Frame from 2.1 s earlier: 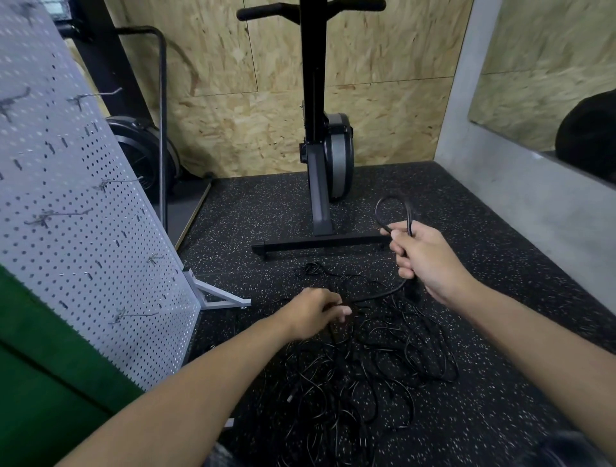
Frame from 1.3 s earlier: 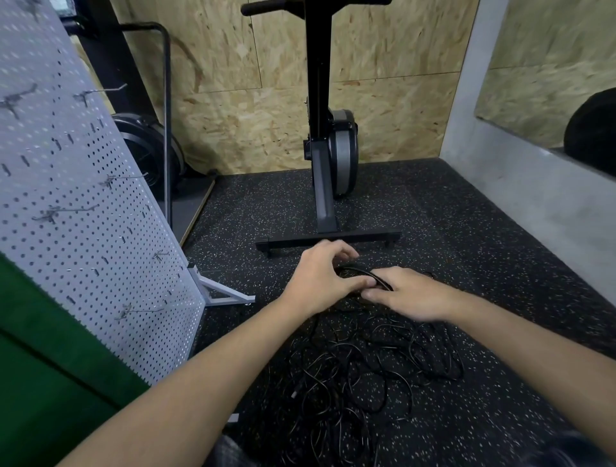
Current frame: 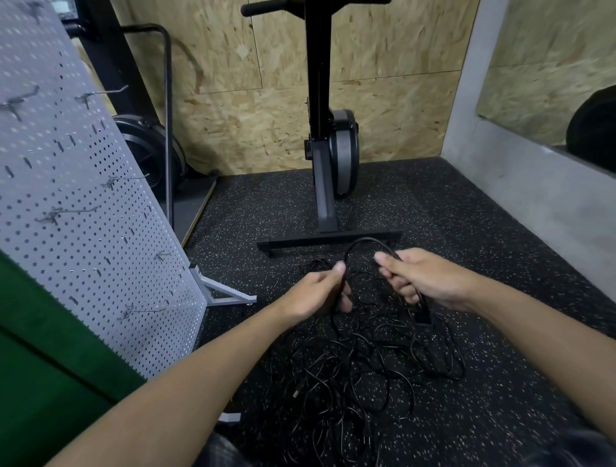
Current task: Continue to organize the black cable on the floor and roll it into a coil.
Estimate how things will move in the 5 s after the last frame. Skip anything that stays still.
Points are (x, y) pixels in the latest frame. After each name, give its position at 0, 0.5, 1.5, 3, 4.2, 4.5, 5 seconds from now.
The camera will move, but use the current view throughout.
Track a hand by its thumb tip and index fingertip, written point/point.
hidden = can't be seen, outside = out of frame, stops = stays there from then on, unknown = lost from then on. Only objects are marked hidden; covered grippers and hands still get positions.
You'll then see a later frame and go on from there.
black power cable: (399, 265) (401, 251) (419, 245) (403, 255) (408, 257) (387, 288) (403, 269)
left hand: (345, 265)/(350, 298) (375, 262)/(379, 276) (367, 291)/(349, 290) (384, 280)/(389, 294) (363, 285)/(359, 280) (380, 290)/(362, 272) (348, 271)/(349, 296)
right hand: (374, 255)/(387, 276) (369, 245)/(365, 258) (385, 237)/(396, 244) (366, 256)/(374, 270) (372, 276)/(391, 248) (364, 325)/(378, 298) (375, 280)/(379, 293)

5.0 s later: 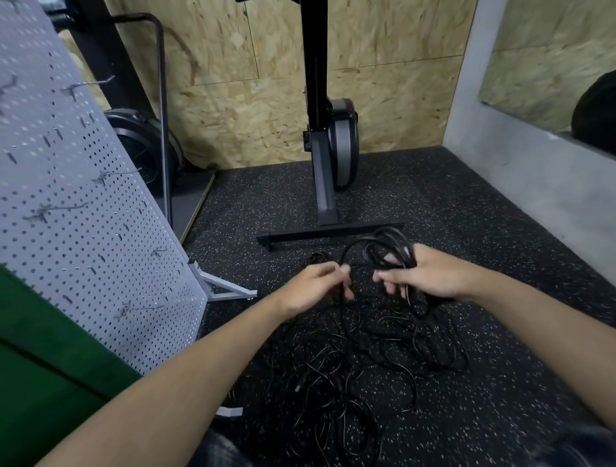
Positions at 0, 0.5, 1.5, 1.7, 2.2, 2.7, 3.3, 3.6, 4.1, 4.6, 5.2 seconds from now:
black power cable: (404, 262) (406, 256) (416, 244) (398, 262) (383, 282) (400, 258) (394, 255) (400, 249) (412, 242) (404, 243) (393, 269)
left hand: (347, 265)/(349, 290) (389, 283)/(387, 296) (361, 296)/(348, 293) (367, 291)/(357, 277) (376, 276)/(359, 265) (341, 262)/(347, 282) (379, 297)/(382, 297) (391, 311)/(387, 322) (367, 291)/(352, 301) (356, 280)/(336, 288) (372, 255)/(378, 248)
right hand: (375, 273)/(379, 287) (369, 251)/(377, 258) (375, 259)/(412, 264) (363, 296)/(387, 249) (377, 306)/(381, 299) (368, 265)/(371, 275) (354, 270)/(366, 262) (369, 249)/(375, 257) (381, 240)/(394, 247) (369, 257)/(391, 248) (375, 309)/(389, 286)

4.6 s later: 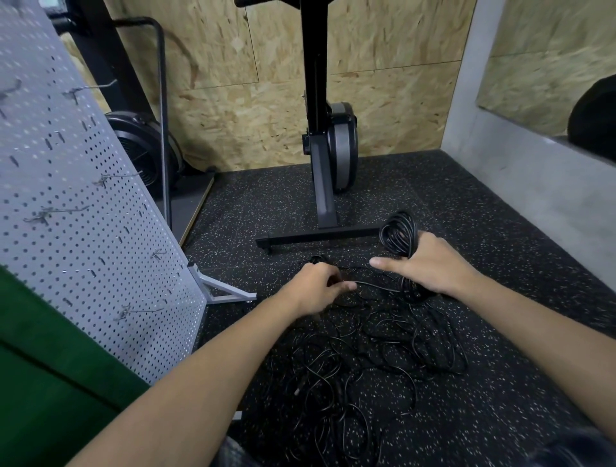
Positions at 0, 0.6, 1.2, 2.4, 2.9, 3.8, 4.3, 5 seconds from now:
black power cable: (404, 246) (393, 273) (371, 313) (399, 225) (413, 222) (406, 279) (370, 297) (398, 258)
left hand: (356, 283)/(336, 291) (372, 259)/(378, 251) (363, 266)/(351, 259) (368, 307)/(347, 307) (356, 346)/(339, 336) (401, 262)/(393, 263) (372, 204)/(363, 213) (380, 307)/(366, 314)
right hand: (369, 260)/(391, 251) (375, 312)/(389, 289) (390, 339)/(379, 335) (383, 231)/(394, 241) (407, 232)/(412, 230) (412, 277)/(407, 275) (370, 317)/(373, 315) (408, 269)/(413, 271)

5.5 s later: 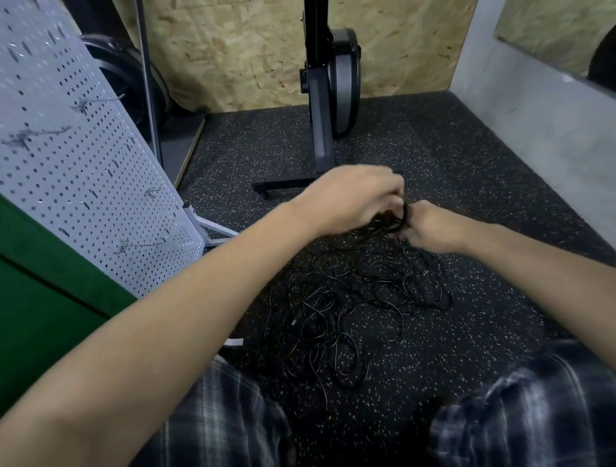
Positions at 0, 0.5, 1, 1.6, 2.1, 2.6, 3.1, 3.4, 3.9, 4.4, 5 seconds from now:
black power cable: (393, 221) (370, 194) (403, 190) (398, 209) (373, 222) (375, 214) (384, 214) (382, 216) (385, 214) (388, 207) (391, 211)
left hand: (399, 199)/(395, 198) (359, 214)/(361, 221) (379, 204)/(381, 185) (389, 187)/(379, 182) (375, 186)/(359, 199) (365, 187)/(348, 200) (357, 206)/(362, 201) (363, 205)/(360, 206) (359, 227)/(363, 215) (368, 203)/(363, 206) (363, 221)/(365, 207)
right hand: (407, 230)/(399, 238) (362, 210)/(364, 211) (398, 204)/(395, 189) (381, 217)/(382, 210) (355, 241)/(373, 230) (369, 226)/(361, 204) (375, 225)/(370, 219) (374, 225)/(362, 196) (377, 225)/(374, 216) (377, 212)/(373, 206) (377, 216)/(372, 217)

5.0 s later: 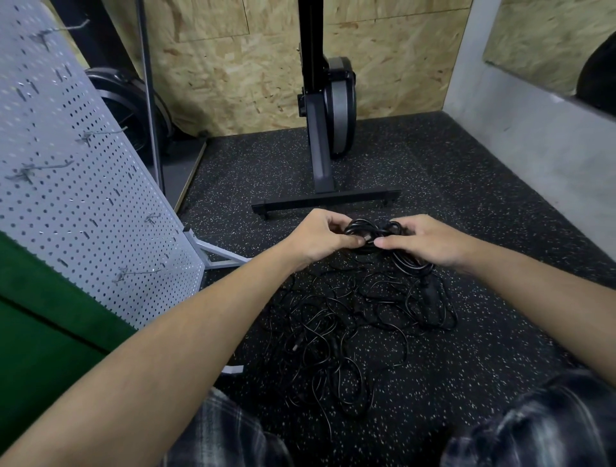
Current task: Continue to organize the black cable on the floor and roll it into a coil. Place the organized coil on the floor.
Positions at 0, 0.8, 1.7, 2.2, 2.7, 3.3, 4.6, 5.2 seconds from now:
black power cable: (390, 235) (383, 238) (385, 250) (377, 245) (310, 256) (241, 292) (248, 330) (242, 316)
left hand: (362, 245)/(364, 232) (354, 255)/(367, 231) (353, 256)/(362, 235) (364, 242)/(355, 231) (299, 244)/(292, 251) (240, 277)/(229, 281) (263, 302)/(262, 296) (309, 329)/(311, 327)
right hand: (376, 240)/(371, 242) (380, 242)/(372, 225) (383, 249)/(359, 225) (374, 243)/(358, 223) (347, 279)/(342, 244) (295, 305)/(289, 274) (319, 322)/(316, 299) (329, 333)/(325, 306)

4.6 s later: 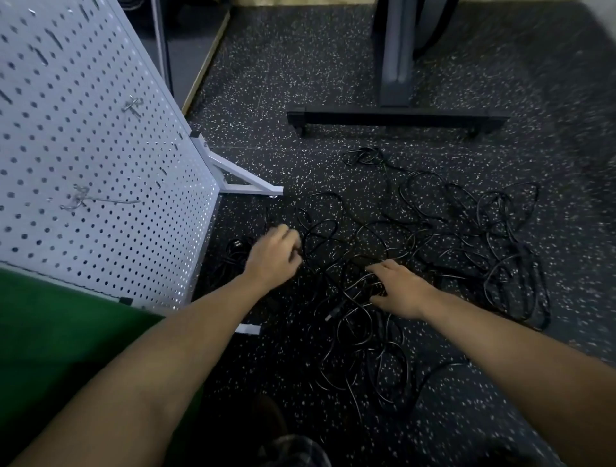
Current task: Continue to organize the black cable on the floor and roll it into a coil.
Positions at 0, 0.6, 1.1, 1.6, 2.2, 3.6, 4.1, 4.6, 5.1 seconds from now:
black power cable: (271, 287) (265, 268) hidden hidden hidden hidden hidden hidden hidden
black power cable: hidden (368, 294) (408, 243) (589, 128) (518, 135) outside outside outside outside
left hand: (295, 255)/(294, 246) (351, 299)/(355, 296) (392, 246)/(394, 245) (544, 139)/(487, 188) (436, 240)/(413, 245) (601, 188)/(552, 127) (462, 189)/(440, 232) (502, 121)/(525, 138) outside/(609, 247)
right hand: (370, 296)/(367, 262) (381, 313)/(378, 273) (410, 262)/(432, 247) outside outside/(595, 150) outside outside outside outside/(592, 155)

